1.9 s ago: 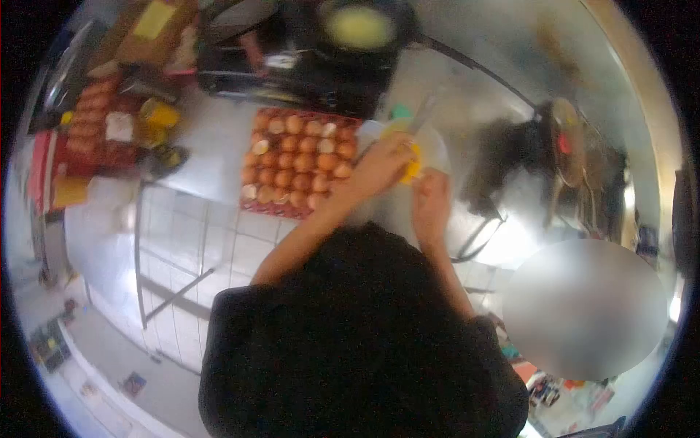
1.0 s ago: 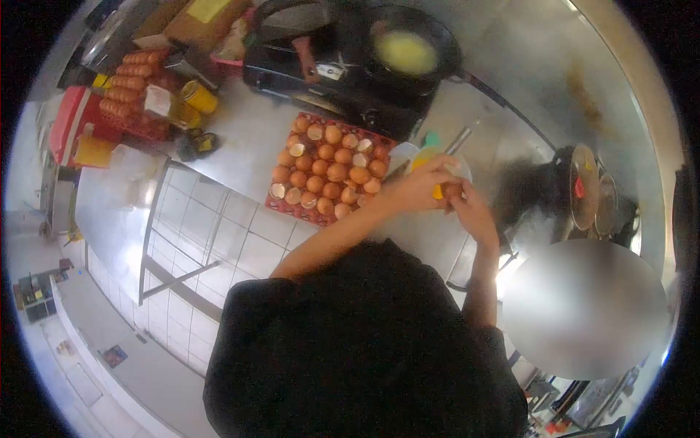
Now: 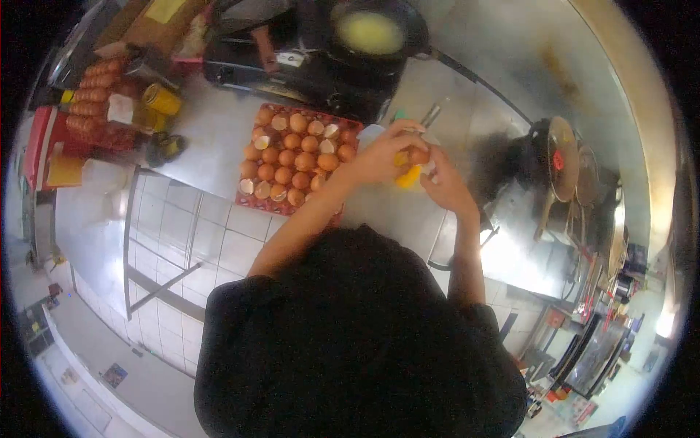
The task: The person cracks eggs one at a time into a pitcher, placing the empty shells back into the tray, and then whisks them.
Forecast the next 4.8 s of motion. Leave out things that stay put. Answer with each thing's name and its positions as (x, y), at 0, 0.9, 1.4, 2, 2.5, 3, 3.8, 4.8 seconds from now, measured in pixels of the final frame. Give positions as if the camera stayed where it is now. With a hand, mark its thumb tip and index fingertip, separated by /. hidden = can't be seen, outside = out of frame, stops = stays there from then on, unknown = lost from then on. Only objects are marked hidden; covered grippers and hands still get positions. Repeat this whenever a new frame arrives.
brown egg: (418, 154) (272, 139) hidden hidden hidden (276, 137) stops
brown egg: (270, 155) hidden hidden hidden (263, 158) (391, 165) (426, 188) (420, 167)
left hand: (411, 168)/(423, 148) (147, 278)/(146, 253) (165, 302)/(165, 277) (243, 217)/(242, 206) (251, 219)/(252, 212) (326, 177)/(329, 167) (400, 176)/(409, 166) (414, 179)/(424, 157)
right hand: (423, 173)/(423, 147) (264, 160)/(262, 149) (266, 158)/(256, 152) (269, 159)/(258, 156) (274, 163)/(257, 148) (383, 181)/(383, 157) (413, 187)/(425, 178) (416, 176)/(412, 157)

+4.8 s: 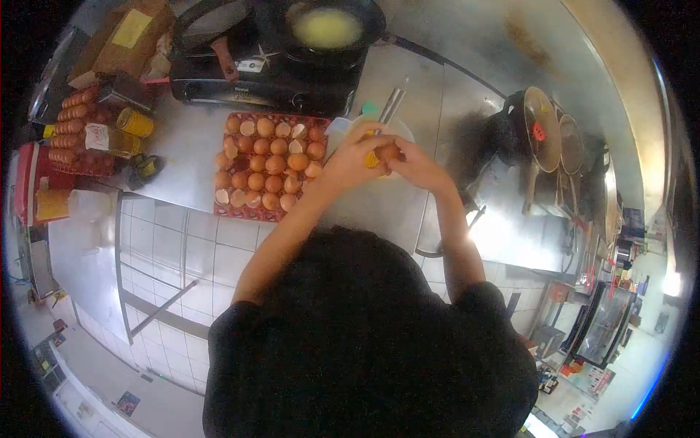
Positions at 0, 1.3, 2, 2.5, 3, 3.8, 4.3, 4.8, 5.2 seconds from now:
brown egg: (386, 152) (381, 145) (381, 142) (380, 143) (382, 142) (379, 142) (381, 141) (359, 129) (242, 156)
left hand: (383, 166)/(390, 142) (380, 152)/(380, 132) (379, 153)/(384, 131) (382, 160)/(387, 132) (376, 149)/(383, 126) (377, 151)/(381, 130) (378, 150)/(388, 128) (351, 142)/(344, 110) (212, 177)/(195, 164)
right hand: (385, 162)/(379, 145) (382, 157)/(382, 129) (382, 149)/(380, 137) (383, 147)/(378, 137) (391, 150)/(375, 135) (382, 151)/(379, 136) (394, 151)/(387, 126) (353, 130)/(347, 122) (237, 164)/(237, 148)

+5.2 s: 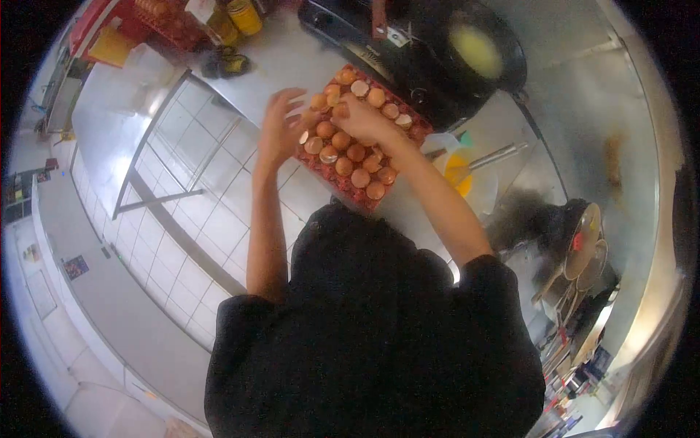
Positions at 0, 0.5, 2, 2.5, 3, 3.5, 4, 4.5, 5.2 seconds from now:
brown egg: (325, 129) (325, 129) (325, 129) (325, 129) (322, 130) (324, 124) (473, 199) (464, 214) (480, 205)
left hand: (316, 114)/(304, 91) (256, 172)/(252, 163) (258, 190)/(257, 184) (259, 191)/(258, 185) (264, 190)/(262, 184) (264, 195)/(263, 189) (358, 155)/(363, 144) (457, 196)/(468, 190) (469, 203)/(489, 198)
right hand: (336, 115)/(342, 101) (347, 94)/(334, 71) (337, 100)/(330, 77) (350, 98)/(340, 85) (327, 134)/(317, 125) (313, 139)/(317, 116) (464, 200)/(477, 188) (458, 210)/(472, 206) (472, 202)/(491, 197)

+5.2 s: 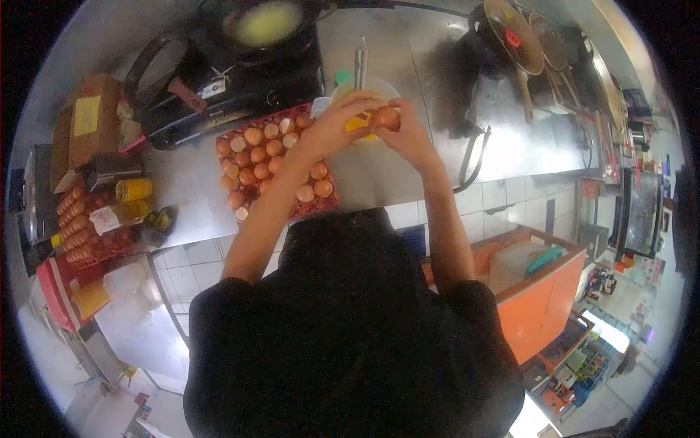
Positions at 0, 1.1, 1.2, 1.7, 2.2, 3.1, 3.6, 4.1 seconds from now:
brown egg: (386, 118) (365, 100) (367, 99) (272, 163) (251, 192) stops
brown egg: (267, 187) (267, 187) (267, 187) hidden hidden (348, 137) (387, 134) (390, 129)
left hand: (372, 129)/(381, 108) (364, 108)/(365, 90) (363, 108)/(367, 89) (280, 168)/(271, 146) (230, 224)/(222, 216) (271, 169)/(267, 161) (349, 135)/(353, 124) (356, 135)/(361, 117)
right hand: (375, 125)/(387, 102) (384, 106)/(366, 88) (386, 107)/(365, 84) (284, 161)/(277, 141) (267, 197)/(258, 190) (340, 149)/(339, 124) (377, 130)/(385, 116) (374, 128)/(384, 111)

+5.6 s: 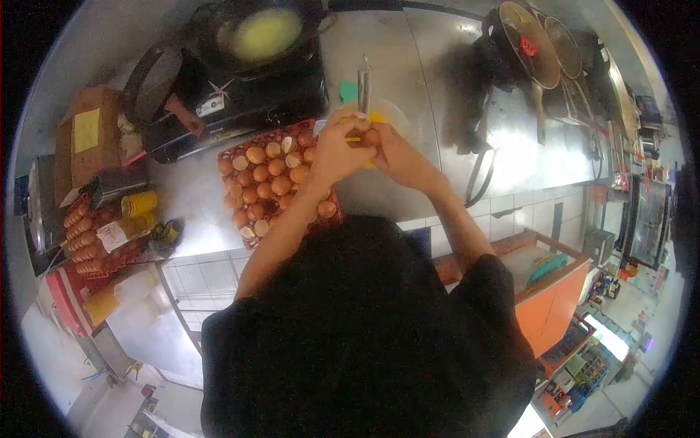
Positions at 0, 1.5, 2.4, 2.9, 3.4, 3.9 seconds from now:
brown egg: (371, 137) (269, 189) hidden hidden hidden hidden
brown egg: hidden hidden hidden (280, 197) (360, 172) (392, 164)
left hand: (369, 146)/(366, 129) (248, 189)/(234, 167) (262, 217)/(256, 207) (257, 208)/(254, 197) (295, 166)/(294, 157) (362, 157)/(369, 147)
right hand: (371, 151)/(369, 131) (276, 201)/(266, 179) (285, 215)/(276, 203) (286, 215)/(280, 199) (358, 187)/(346, 167) (380, 167)/(389, 151)

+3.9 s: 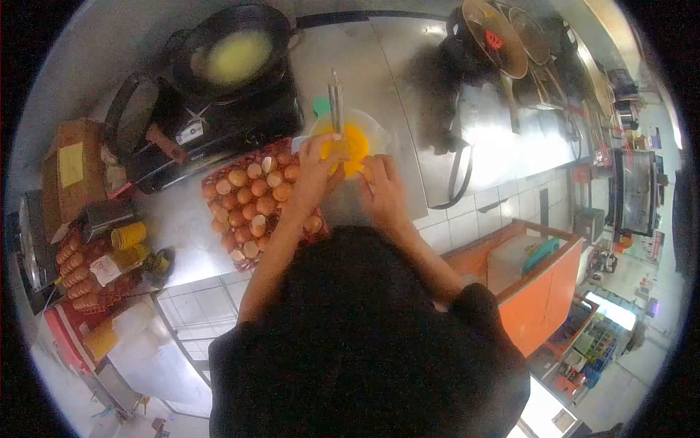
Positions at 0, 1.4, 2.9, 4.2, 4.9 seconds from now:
brown egg: (371, 172) (354, 143) (244, 213) hidden hidden
left hand: (340, 169)/(346, 158) (351, 155)/(353, 131) (222, 239)/(217, 233) (228, 237)/(220, 228) (229, 237)/(222, 227)
right hand: (359, 176)/(366, 160) (357, 151)/(351, 138) (243, 217)/(240, 210) (243, 217)/(239, 207) (238, 219)/(234, 209)

